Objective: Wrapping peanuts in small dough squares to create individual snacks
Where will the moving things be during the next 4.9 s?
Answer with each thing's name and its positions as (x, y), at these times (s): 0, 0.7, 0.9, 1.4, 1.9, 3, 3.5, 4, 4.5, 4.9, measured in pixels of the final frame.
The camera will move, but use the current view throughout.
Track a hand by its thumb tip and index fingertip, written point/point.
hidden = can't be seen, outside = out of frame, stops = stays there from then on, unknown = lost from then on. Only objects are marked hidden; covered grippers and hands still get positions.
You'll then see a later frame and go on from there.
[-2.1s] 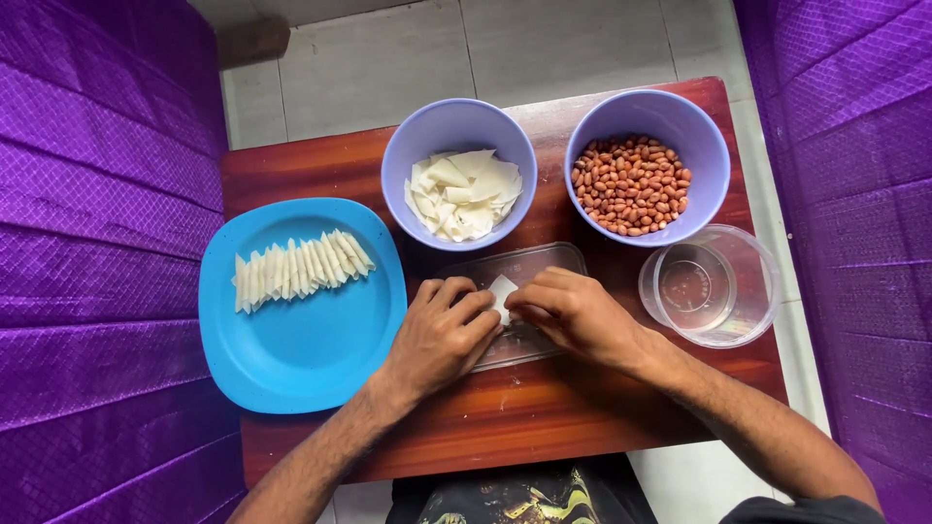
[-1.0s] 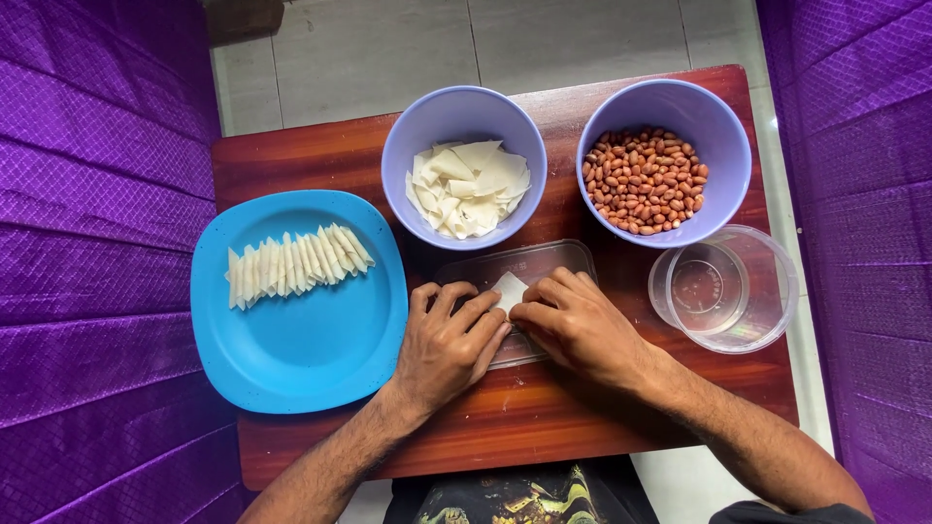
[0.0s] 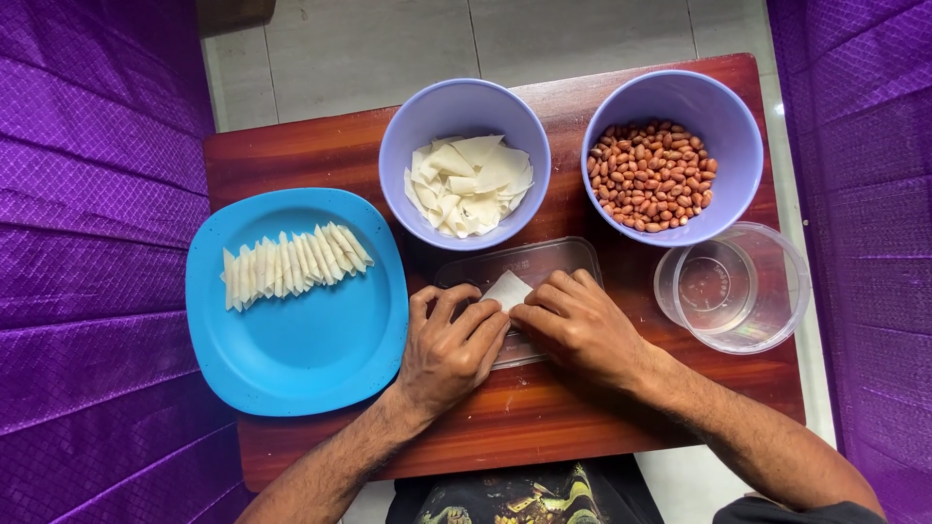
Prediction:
left hand: (507, 320)/(505, 318) (503, 317)/(504, 314) (505, 318)/(504, 313) (505, 317)/(505, 313) (506, 315)/(506, 311) (503, 312)/(504, 307) (502, 310)/(505, 304) stops
right hand: (521, 316)/(515, 317) (519, 317)/(513, 317) (519, 315)/(513, 311) (520, 311)/(514, 308) (515, 313)/(519, 314) (512, 312)/(517, 305) (513, 311)/(516, 305) (513, 306)/(516, 302) stops

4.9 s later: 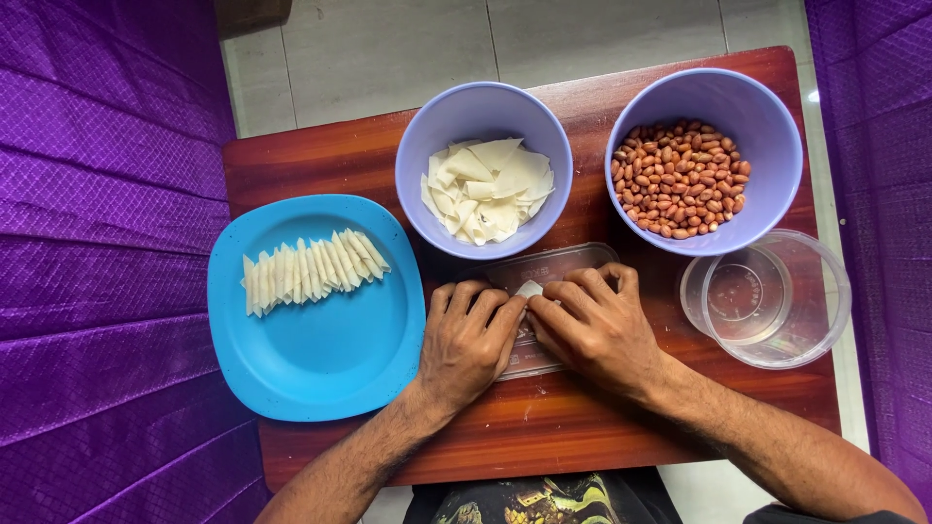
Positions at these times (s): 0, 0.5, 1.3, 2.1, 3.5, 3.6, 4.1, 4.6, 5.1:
small white dough wrapper: (529, 291) (529, 291) (525, 293) (524, 298) (518, 334) (510, 331) (498, 335) stops
left hand: (521, 309)/(524, 303) (520, 310)/(523, 303) (520, 310)/(519, 304) (519, 309)/(518, 301) (509, 337)/(471, 330) (501, 334)/(459, 330) (490, 339)/(447, 330) (495, 339)/(452, 332) (496, 339)/(455, 333)
right hand: (532, 310)/(531, 303) (542, 306)/(533, 301) (540, 304)/(532, 299) (536, 304)/(527, 297) (551, 358)/(556, 336) (592, 350)/(606, 335) (732, 299)/(764, 306) (724, 295)/(753, 299) (740, 296)/(749, 281)

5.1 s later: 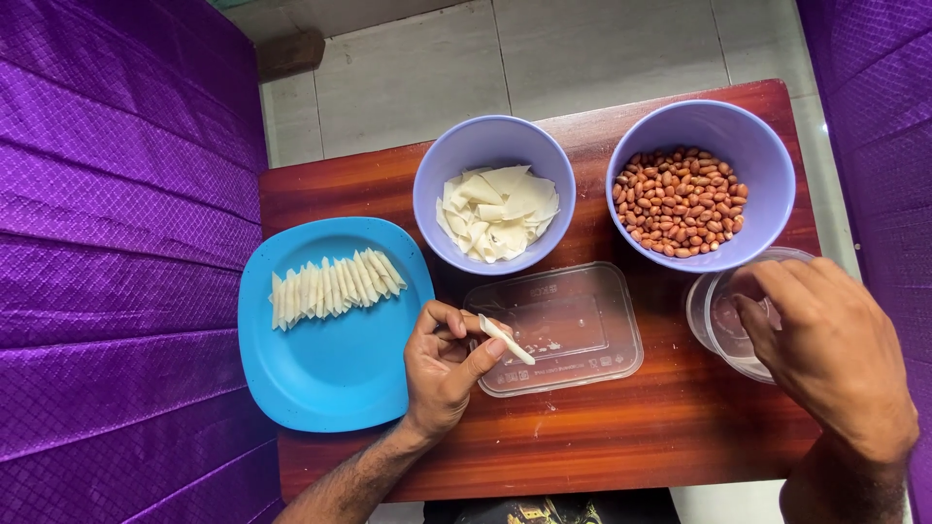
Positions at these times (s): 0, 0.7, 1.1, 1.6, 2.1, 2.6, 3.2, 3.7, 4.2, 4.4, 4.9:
small white dough wrapper: (507, 341) (516, 344) (540, 359) (540, 362) (520, 366) (533, 368) (520, 366) (522, 359) (489, 368) (491, 355) (474, 330)
left hand: (499, 342)/(462, 336) (510, 345)/(471, 336) (537, 362)/(493, 350) (537, 364)/(491, 353) (521, 361)/(498, 340) (535, 366)/(528, 355) (519, 363)/(507, 356) (515, 366)/(501, 354) (483, 372)/(467, 367) (476, 357)/(465, 347) (460, 329)/(459, 314)
right hand: (741, 309)/(749, 294) (651, 355)/(640, 332) (565, 378)/(564, 375) (571, 368)/(562, 364) (556, 351)/(572, 344) (573, 335)/(568, 336) (564, 346)/(559, 342) (562, 350)/(559, 341) (570, 355)/(561, 344) (571, 364)/(567, 364) (519, 357)/(513, 353)

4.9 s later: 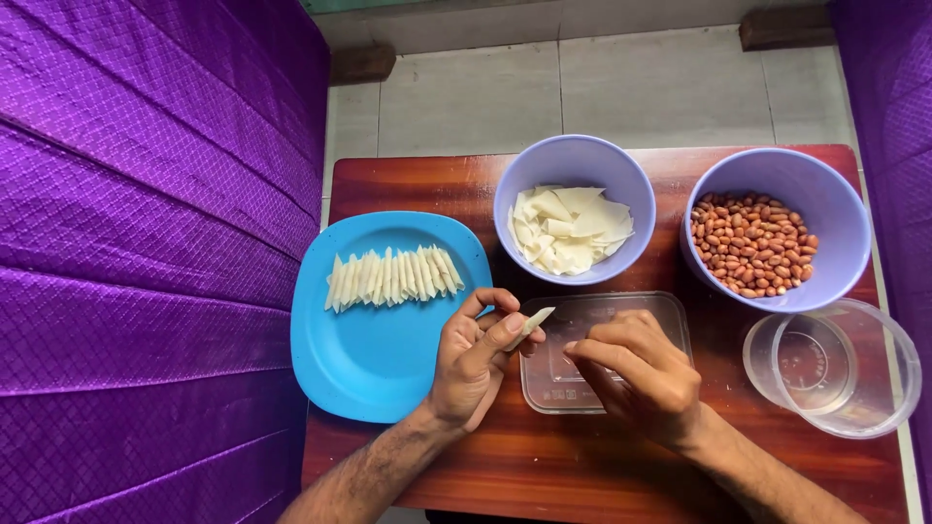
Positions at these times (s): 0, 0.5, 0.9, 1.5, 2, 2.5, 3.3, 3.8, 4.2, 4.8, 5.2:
small white dough wrapper: (530, 325) (536, 326) (556, 350) (533, 328) (529, 332) (571, 347) (579, 361) (579, 366) (568, 360) stops
left hand: (519, 320)/(515, 309) (529, 332)/(519, 313) (556, 357)/(539, 334) (524, 326)/(522, 316) (521, 323)/(523, 319) (554, 350)/(537, 337) (571, 377)/(554, 351) (571, 385)/(558, 343) (559, 368)/(549, 333) (557, 363)/(547, 334) (558, 357)/(552, 335)
right hand: (577, 352)/(573, 347) (600, 318)/(591, 331) (594, 338)/(587, 352) (586, 368)/(583, 368) (591, 355)/(585, 350) (581, 380)/(613, 325) (581, 377)/(606, 328) (579, 386)/(605, 342) (605, 365)/(615, 343) (602, 377)/(605, 373) (601, 364)/(610, 310)

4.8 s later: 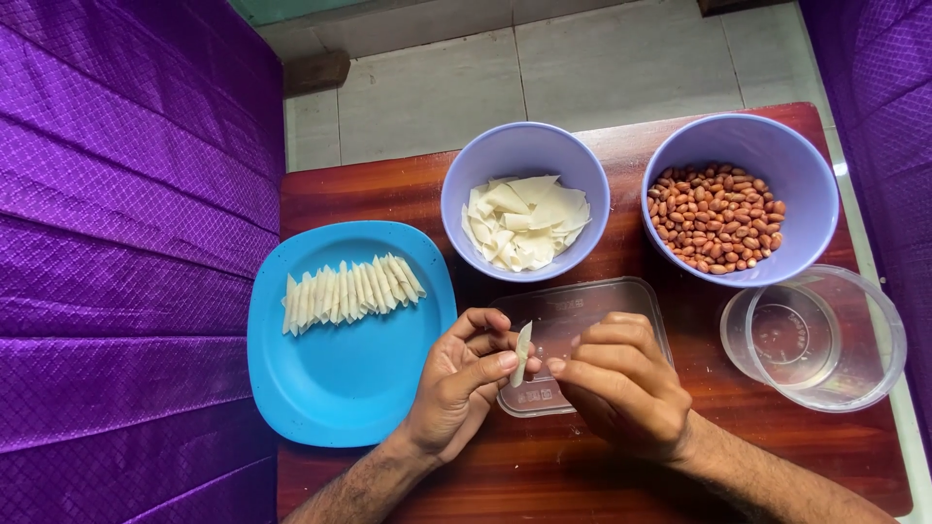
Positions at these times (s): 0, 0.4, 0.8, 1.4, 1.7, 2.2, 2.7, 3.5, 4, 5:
small white dough wrapper: (521, 354) (528, 356) (536, 362) (509, 338) (502, 336) (535, 350) (548, 351) (522, 339) (536, 361) (552, 367)
left hand: (514, 359)/(505, 329) (517, 352)/(512, 330) (522, 359)/(518, 326) (495, 335)/(494, 311) (488, 327)/(491, 308) (516, 345)/(512, 315) (535, 362)/(518, 317) (513, 354)/(507, 333) (539, 379)/(518, 328) (543, 374)/(532, 361)
right hand: (556, 369)/(557, 365) (557, 355)/(560, 298) (539, 380)/(562, 307) (542, 355)/(571, 354) (545, 359)/(575, 377) (534, 384)/(585, 295) (546, 367)/(590, 285) (547, 351)/(545, 317) (543, 375)/(549, 354) (546, 381)/(541, 354)

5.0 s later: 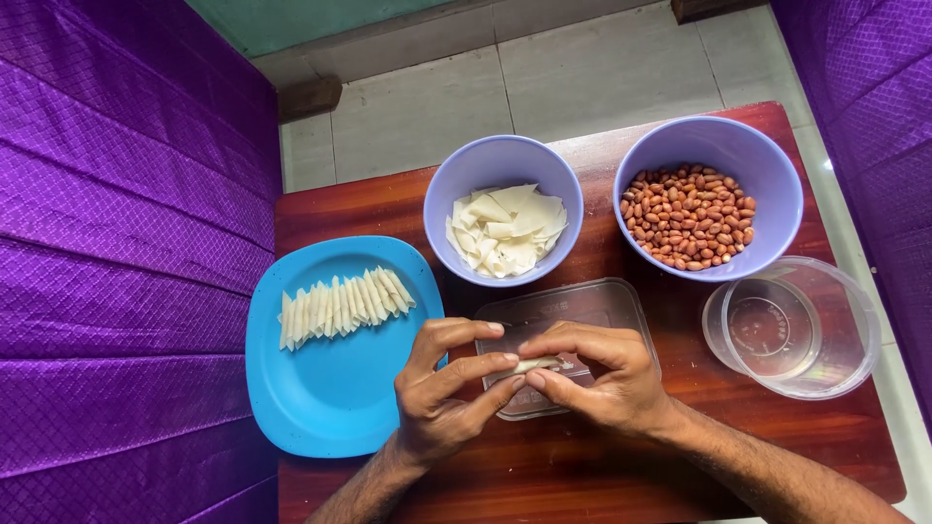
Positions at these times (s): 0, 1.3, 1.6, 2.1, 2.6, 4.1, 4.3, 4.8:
small white dough wrapper: (533, 365) (512, 366) (500, 366) (360, 399) (286, 331) hidden hidden hidden
left hand: (525, 373)/(512, 360) (518, 370)/(500, 360) (489, 382)/(475, 373) (301, 386)/(294, 387) (297, 348)/(283, 353) (338, 347)/(320, 300) (337, 348)/(319, 302) (366, 338)/(352, 352)
right hand: (528, 379)/(523, 353) (520, 379)/(520, 348) (511, 375)/(510, 324) (357, 411)/(341, 394) (307, 321)/(293, 322) (366, 343)/(438, 352) (475, 360)/(504, 354) (575, 370)/(615, 390)

